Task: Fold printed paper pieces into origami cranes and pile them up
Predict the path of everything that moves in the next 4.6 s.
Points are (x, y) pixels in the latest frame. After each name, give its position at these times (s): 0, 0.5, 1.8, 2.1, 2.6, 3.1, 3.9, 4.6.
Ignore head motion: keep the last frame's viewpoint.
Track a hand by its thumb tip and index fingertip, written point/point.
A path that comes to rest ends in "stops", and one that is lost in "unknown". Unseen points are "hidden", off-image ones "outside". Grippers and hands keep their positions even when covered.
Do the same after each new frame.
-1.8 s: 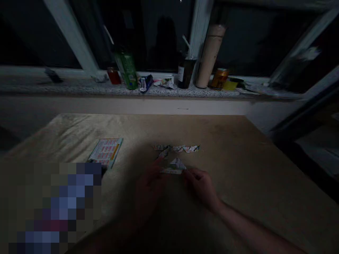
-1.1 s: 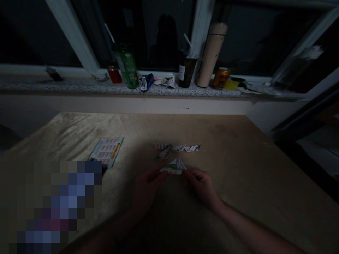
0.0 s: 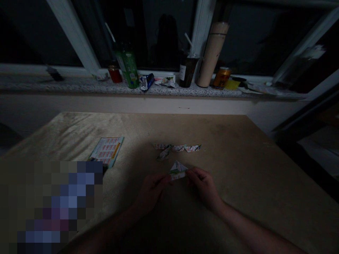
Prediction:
left hand: (171, 177)/(173, 187) (171, 180)/(172, 189) (168, 183)/(173, 182) (169, 178)/(173, 181) (169, 174)/(169, 167) (172, 179)/(173, 168) (174, 179)/(180, 172) (179, 184)/(181, 175)
right hand: (187, 171)/(188, 182) (188, 171)/(189, 182) (187, 172)/(191, 182) (188, 170)/(193, 180) (191, 168)/(194, 180) (190, 170)/(188, 173) (187, 177)/(190, 166) (184, 183)/(183, 166)

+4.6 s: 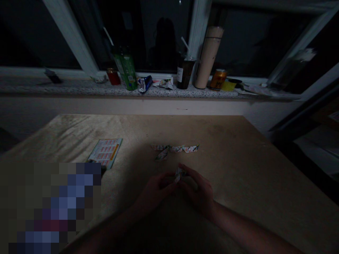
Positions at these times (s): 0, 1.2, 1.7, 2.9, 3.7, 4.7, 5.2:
folded printed paper piece: (179, 175) (169, 175) (168, 173) (173, 179) (176, 183) (178, 190) (175, 186)
left hand: (177, 184)/(179, 175) (164, 179)/(170, 175) (174, 185)/(174, 175) (175, 185)/(175, 196) (173, 180)/(176, 201) (176, 184)/(177, 194) (171, 177)/(173, 188)
right hand: (182, 183)/(181, 167) (180, 187)/(171, 180) (179, 186)/(171, 180) (177, 180)/(178, 181) (176, 176)/(177, 183) (176, 177)/(180, 188) (176, 176)/(178, 187)

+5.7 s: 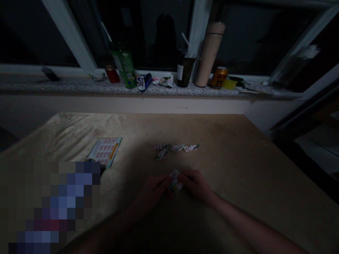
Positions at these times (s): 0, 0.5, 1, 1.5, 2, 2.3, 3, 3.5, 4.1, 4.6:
folded printed paper piece: (175, 182) (178, 177) (176, 174) (176, 176) (177, 179) (176, 178) (175, 175) stops
left hand: (172, 177)/(176, 188) (169, 175)/(174, 191) (167, 174)/(172, 186) (172, 178)/(174, 186) (171, 175)/(174, 186) (169, 175)/(173, 177) (167, 176)/(176, 173) (169, 185)/(174, 171) (167, 185)/(174, 172) (171, 186)/(172, 173)
right hand: (177, 177)/(179, 187) (175, 185)/(177, 194) (175, 184)/(181, 196) (178, 181)/(187, 193) (183, 172)/(185, 188) (182, 171)/(186, 185) (184, 174)/(179, 175) (181, 182)/(178, 175) (178, 186)/(177, 181) (179, 182)/(178, 181)

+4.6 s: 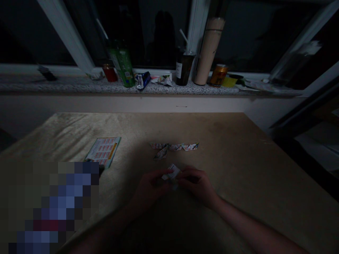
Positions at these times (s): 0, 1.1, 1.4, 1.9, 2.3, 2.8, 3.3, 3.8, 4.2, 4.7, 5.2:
folded printed paper piece: (172, 176) (173, 185) (174, 184) (173, 185) (173, 186) (175, 181) (175, 183) (173, 188) (176, 190) (176, 183) (176, 182)
left hand: (171, 186)/(171, 173) (171, 179)/(172, 168) (171, 179)/(174, 183) (171, 179)/(170, 189) (171, 179)/(171, 189) (172, 180)/(173, 187) (171, 179)/(170, 191) (172, 183)/(174, 193) (172, 182)/(175, 197) (171, 178)/(167, 193) (170, 177)/(167, 189)
right hand: (178, 182)/(177, 181) (177, 181)/(176, 180) (178, 180)/(176, 170) (177, 180)/(173, 177) (177, 179)/(174, 177) (177, 178)/(176, 184) (178, 178)/(178, 186) (174, 188)/(173, 195) (174, 186)/(178, 198) (178, 177)/(179, 186) (180, 173)/(183, 186)

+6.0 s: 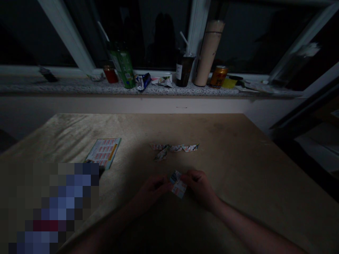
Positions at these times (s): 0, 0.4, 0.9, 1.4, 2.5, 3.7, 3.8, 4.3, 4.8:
folded printed paper piece: (178, 184) (177, 179) (180, 179) (182, 181) (177, 176) (171, 182) (169, 184) (170, 183) (172, 186)
left hand: (172, 184)/(163, 191) (170, 178)/(167, 186) (172, 180)/(171, 188) (173, 183)/(174, 189) (169, 177)/(172, 174) (164, 180)/(168, 176) (162, 178)/(167, 178) (170, 176)/(171, 181) (171, 178)/(172, 185)
right hand: (181, 176)/(188, 186) (184, 172)/(188, 183) (181, 177)/(184, 185) (177, 181)/(179, 186) (183, 179)/(184, 176) (176, 192)/(168, 187) (175, 195)/(168, 190) (179, 194)/(173, 187) (179, 194)/(176, 188)

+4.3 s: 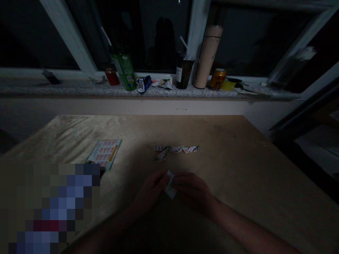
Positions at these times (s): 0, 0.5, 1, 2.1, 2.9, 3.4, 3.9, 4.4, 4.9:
folded printed paper piece: (170, 184) (172, 187) (172, 185) (176, 186) (176, 183) (175, 181) (180, 179) stops
left hand: (170, 177)/(171, 182) (171, 179)/(172, 186) (171, 180)/(172, 185) (179, 195)/(179, 193) (177, 187)/(174, 198) (175, 184)/(173, 198) (174, 182)/(173, 196) (173, 185)/(170, 197) (175, 187)/(175, 199)
right hand: (179, 195)/(173, 188) (179, 195)/(176, 189) (177, 196)/(175, 189) (180, 184)/(183, 182) (180, 181)/(186, 194) (178, 179)/(181, 193) (179, 179)/(182, 192) (178, 182)/(180, 193) (177, 184)/(178, 194)

